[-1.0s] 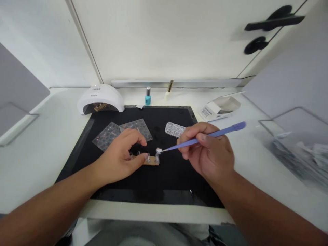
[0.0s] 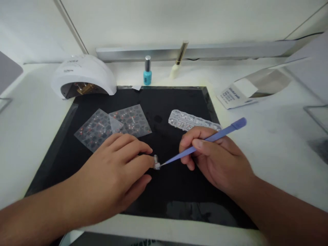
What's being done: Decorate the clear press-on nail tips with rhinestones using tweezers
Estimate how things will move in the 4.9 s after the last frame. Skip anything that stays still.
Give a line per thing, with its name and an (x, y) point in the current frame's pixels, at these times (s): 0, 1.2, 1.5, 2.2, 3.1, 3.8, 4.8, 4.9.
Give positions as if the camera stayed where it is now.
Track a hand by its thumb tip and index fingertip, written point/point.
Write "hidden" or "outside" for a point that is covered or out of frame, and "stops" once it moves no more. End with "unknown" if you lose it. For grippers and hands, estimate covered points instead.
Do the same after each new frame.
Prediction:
purple tweezers: (203, 144) (204, 142) (204, 143) (206, 143) (222, 130) (225, 129) (203, 125) (202, 126)
small white nail decoration: (157, 166) (158, 164) (158, 165) (158, 163) hidden hidden (147, 159) (147, 159)
left hand: (176, 173)/(184, 167) (177, 173)/(189, 167) (176, 172)/(187, 170) (179, 172)/(189, 169) (180, 164)/(189, 169) (176, 164)/(187, 171) (144, 119)/(149, 113) (146, 119)/(151, 113)
right hand: (213, 143)/(211, 148) (211, 138)/(208, 149) (210, 140)/(208, 150) (210, 144)/(209, 151) (235, 127)/(233, 134) (242, 122)/(240, 131) (239, 121)/(230, 131) (238, 124)/(227, 131)

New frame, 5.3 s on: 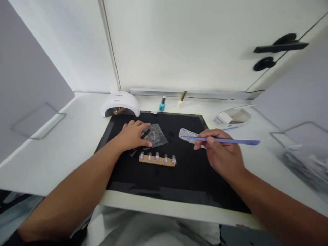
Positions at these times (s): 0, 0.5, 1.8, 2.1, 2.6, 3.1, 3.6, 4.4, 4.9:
purple tweezers: (219, 140) (197, 128) (222, 135) (222, 133) (225, 142) (226, 151) (226, 142) (225, 145) (225, 146)
clear nail sticker sheet: (154, 136) (157, 137) (174, 138) (177, 138) (175, 139) (171, 137) (172, 137) (171, 143) (170, 147)
clear nail sticker sheet: (136, 143) (140, 147) hidden (141, 130) stops
left hand: (180, 144)/(180, 126) (182, 146)/(182, 127) (190, 141)/(191, 119) (190, 145)/(193, 123) (187, 143)/(186, 125) (194, 152)/(196, 137) (190, 146)/(193, 135) (188, 144)/(191, 136) (189, 143)/(190, 136)
right hand: (232, 138)/(231, 139) (215, 122)/(213, 125) (244, 135)/(232, 139) (247, 130)/(237, 134) (237, 140)/(229, 140) (232, 151)/(222, 146) (238, 135)/(228, 138) (230, 140)/(220, 142) (229, 143)/(221, 142)

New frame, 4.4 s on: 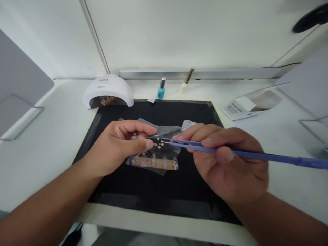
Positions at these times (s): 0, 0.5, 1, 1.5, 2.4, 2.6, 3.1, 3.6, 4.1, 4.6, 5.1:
purple tweezers: (243, 154) (242, 154) (242, 154) (238, 153) (238, 153) (242, 154) (243, 158) (243, 160) (240, 162) stops
left hand: (183, 145)/(186, 134) (183, 144)/(184, 133) (183, 145)/(184, 132) (185, 147)/(186, 133) (185, 151)/(186, 134) (186, 152)/(190, 134) (185, 151)/(192, 144) (189, 152)/(192, 148) (189, 151)/(191, 150) (185, 153)/(190, 152) (186, 153)/(192, 152)
right hand: (254, 145)/(234, 148) (250, 149)/(235, 148) (248, 150)/(232, 149) (247, 150)/(232, 148) (247, 150)/(232, 149) (248, 149)/(232, 148) (246, 155)/(231, 153) (248, 160)/(231, 157) (244, 162)/(225, 156) (246, 160)/(227, 157) (251, 161)/(230, 159)

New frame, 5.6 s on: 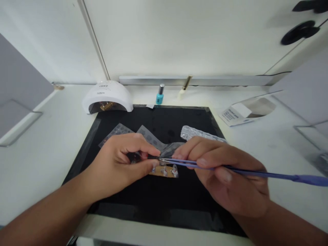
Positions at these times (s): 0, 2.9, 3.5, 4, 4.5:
purple tweezers: (243, 172) hidden (209, 143) (203, 143) (202, 141)
clear nail sticker sheet: (160, 149) (127, 147) stops
wooden holder with nail tips: hidden (54, 96) (37, 119) (40, 119) (72, 132)
tiny nail rhinestone: (160, 160) hidden (155, 146) (151, 147) (150, 146)
left hand: (184, 161)/(190, 159) (123, 107)/(119, 103) (103, 127)/(101, 122) (103, 121)/(99, 118) (117, 135)/(115, 130)

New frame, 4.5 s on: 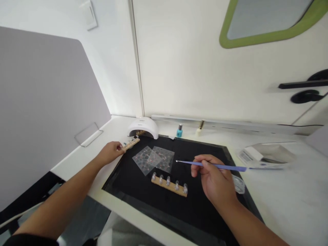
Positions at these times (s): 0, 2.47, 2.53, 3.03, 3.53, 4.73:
wooden holder with nail tips: (131, 144) (140, 135) (140, 136) (141, 135) hidden (143, 136)
left hand: (152, 152)/(151, 149) (165, 140)/(162, 137) (165, 140)/(162, 137) (170, 141)/(168, 138) unknown

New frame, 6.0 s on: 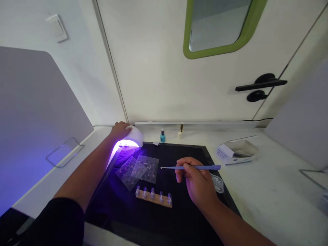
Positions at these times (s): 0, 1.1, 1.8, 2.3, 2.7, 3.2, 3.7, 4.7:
purple tweezers: (191, 167) (192, 166) (190, 167) (192, 173) (190, 175) (193, 175) stops
tiny nail rhinestone: (161, 167) (164, 166) (162, 170) (164, 178) (163, 182) (165, 184) (165, 185) (165, 187)
right hand: (211, 164)/(207, 165) (211, 164)/(207, 164) (206, 167)/(204, 167) (201, 169)/(199, 170) (195, 172)/(193, 174) (192, 177)/(189, 176) stops

